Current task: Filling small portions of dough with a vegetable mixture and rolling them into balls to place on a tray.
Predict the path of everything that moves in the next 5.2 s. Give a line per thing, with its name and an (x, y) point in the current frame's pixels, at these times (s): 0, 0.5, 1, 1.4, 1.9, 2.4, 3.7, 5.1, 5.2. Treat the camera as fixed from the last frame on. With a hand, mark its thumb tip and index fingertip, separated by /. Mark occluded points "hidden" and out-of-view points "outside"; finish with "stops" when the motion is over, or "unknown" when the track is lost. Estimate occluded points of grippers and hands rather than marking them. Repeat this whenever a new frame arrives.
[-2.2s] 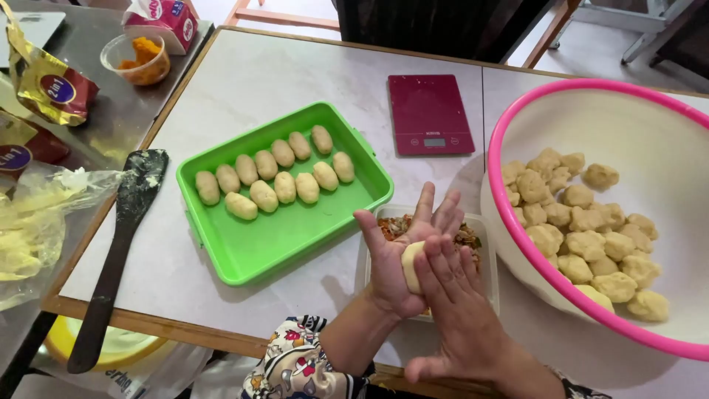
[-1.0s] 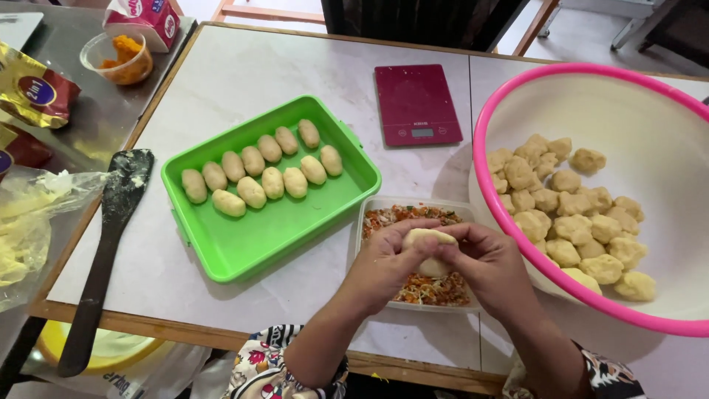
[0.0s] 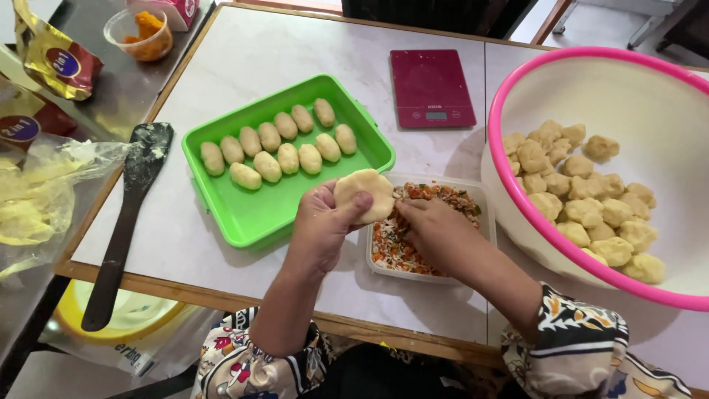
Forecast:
pale yellow dough portion: (364, 196) (368, 216) (383, 196) (376, 196) (400, 200) (421, 206) (428, 210) (434, 207) (435, 207)
pinch of chopped vegetable filling: hidden hidden hidden (427, 225) (444, 235) (464, 240) hidden (438, 204) (438, 202)
left hand: (371, 192)/(365, 180) (373, 209)/(373, 201) (393, 199)/(384, 184) (385, 198)/(377, 181) (408, 208)/(409, 187) (433, 215)/(429, 196) (428, 209)/(438, 201) (437, 207)/(448, 192) (437, 207)/(448, 191)
right hand: (409, 232)/(394, 206) (407, 244)/(398, 240) (418, 255)/(408, 249) (423, 234)/(419, 233) (443, 243)/(433, 237) (466, 249)/(456, 240) (440, 217)/(430, 207) (435, 217)/(442, 169) (438, 213)/(440, 184)

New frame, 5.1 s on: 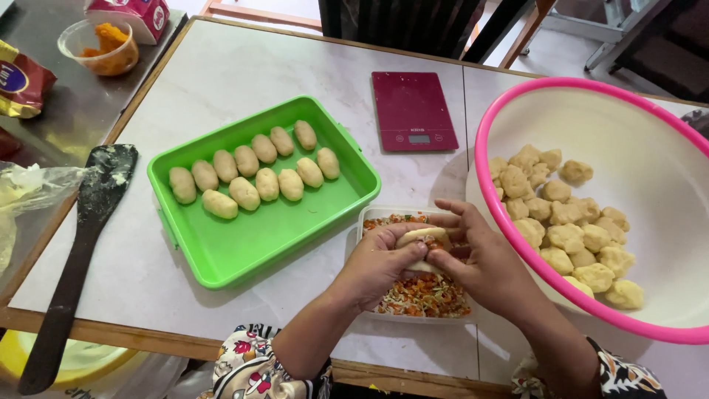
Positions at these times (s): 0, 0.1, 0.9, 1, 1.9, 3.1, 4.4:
pinch of chopped vegetable filling: (428, 244) (428, 242) (417, 237) (414, 236) (422, 254) hidden hidden
left hand: (427, 246)/(437, 230) (427, 247)/(436, 228) (427, 258)/(432, 219) (427, 251)/(431, 222) (425, 268)/(422, 216) (435, 262)/(443, 219) (430, 252)/(438, 237)
right hand: (426, 260)/(431, 208) (428, 255)/(429, 222) (429, 245)/(425, 226) (433, 261)/(424, 223) (436, 263)/(422, 237) (436, 262)/(427, 225) (431, 269)/(429, 237)

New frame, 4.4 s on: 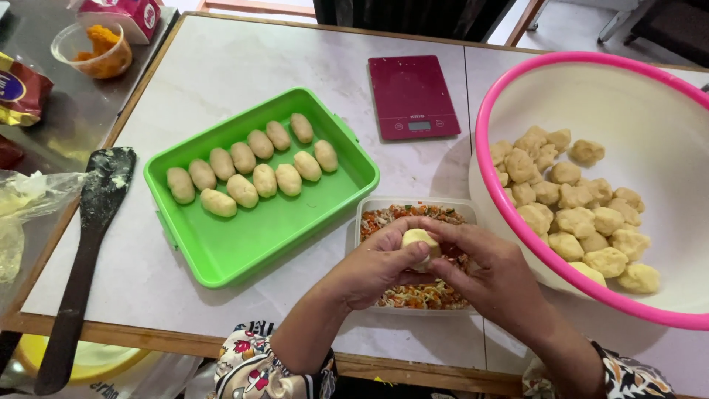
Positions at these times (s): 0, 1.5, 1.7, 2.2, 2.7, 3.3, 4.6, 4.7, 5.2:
pale yellow dough portion: (420, 246) (418, 236) (418, 240) (421, 252) (422, 242) (427, 237) (423, 243) (427, 233) (418, 238)
left hand: (427, 245)/(437, 229) (425, 252)/(425, 214) (421, 248)/(432, 219) (426, 250)/(436, 232) (419, 242)/(429, 219) (429, 257)/(426, 215) (422, 270)/(410, 191) (431, 247)/(435, 213) (411, 229)/(429, 214)
right hand: (427, 263)/(424, 231) (429, 242)/(413, 229) (438, 240)/(425, 234) (435, 257)/(426, 249) (434, 244)/(426, 237) (440, 248)/(434, 231) (429, 257)/(424, 232) (434, 243)/(437, 223) (424, 266)/(427, 213)

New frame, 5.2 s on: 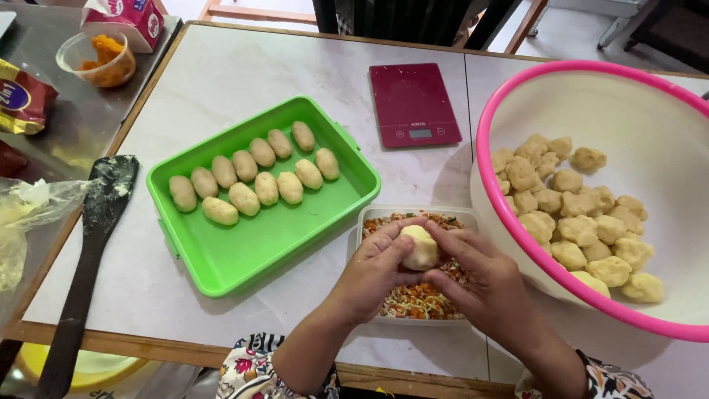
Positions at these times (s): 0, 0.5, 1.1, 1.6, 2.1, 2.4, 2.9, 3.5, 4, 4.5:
pale yellow dough portion: (419, 247) (426, 250) (421, 258) (442, 265) (459, 244) (463, 271) (426, 288) (476, 301) (450, 323) (482, 280)
left hand: (412, 238)/(430, 223) (430, 262)/(448, 232) (428, 249)/(444, 226) (361, 244)/(370, 187) (349, 228)/(372, 199) (364, 226)/(384, 210) (375, 266)/(447, 202) (370, 263)/(403, 171) (426, 317)/(394, 189) (323, 294)/(340, 233)
right hand: (425, 276)/(427, 223) (431, 272)/(431, 261) (426, 263)/(425, 248) (438, 244)/(428, 251) (489, 234)/(445, 204) (462, 256)/(444, 259) (454, 300)/(414, 244) (574, 321)/(482, 205) (477, 381)/(435, 284) (479, 247)/(484, 263)

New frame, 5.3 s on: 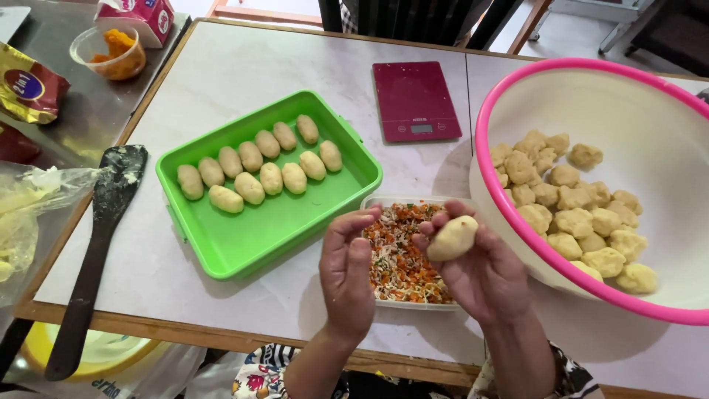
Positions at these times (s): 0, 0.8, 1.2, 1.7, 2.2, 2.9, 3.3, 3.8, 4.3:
pale yellow dough portion: (452, 238) (456, 286) (473, 289) (465, 276) (450, 296) (422, 303) (416, 321) (407, 304) (334, 271)
left hand: (363, 240)/(373, 220) (423, 280)/(471, 202) (450, 292)/(475, 219) (461, 286)/(456, 235) (439, 279)/(470, 260) (423, 285)/(420, 224) (368, 267)/(414, 195) (389, 314)/(400, 223) (336, 269)/(330, 245)
right hand: (478, 228)/(449, 206) (479, 346)/(441, 237) (508, 332)/(455, 226) (555, 281)/(480, 196) (435, 339)/(435, 261) (431, 335)/(425, 251) (430, 330)/(433, 289) (373, 317)/(422, 231) (500, 246)/(501, 183)

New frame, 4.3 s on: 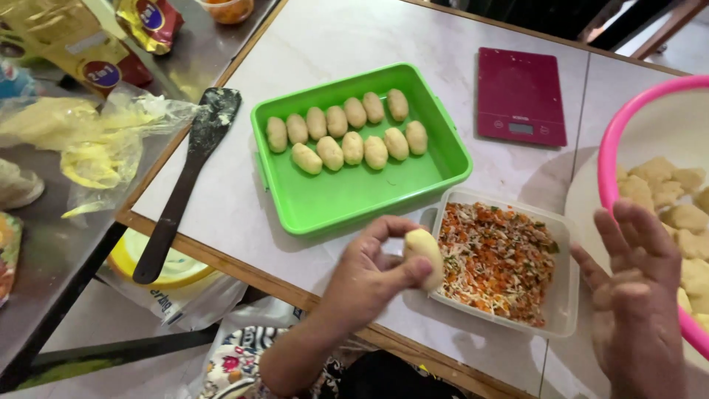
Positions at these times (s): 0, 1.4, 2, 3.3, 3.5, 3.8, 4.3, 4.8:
pale yellow dough portion: (423, 258) (293, 176) stops
pale yellow dough portion: hidden outside outside (508, 254) (463, 228) (451, 218) (479, 241) (494, 253)
left hand: (425, 257)/(419, 231) (482, 251)/(492, 230) (604, 274)/(619, 266) (489, 238)/(530, 217) (493, 237)/(482, 185) (486, 227)/(462, 188) (499, 236)/(502, 224) (513, 254)/(508, 244)
right hand: (630, 283)/(640, 212) outside outside (486, 288)/(520, 231) (660, 298)/(588, 227) (544, 284)/(536, 259) (533, 283)/(513, 275) (533, 280)/(528, 290)

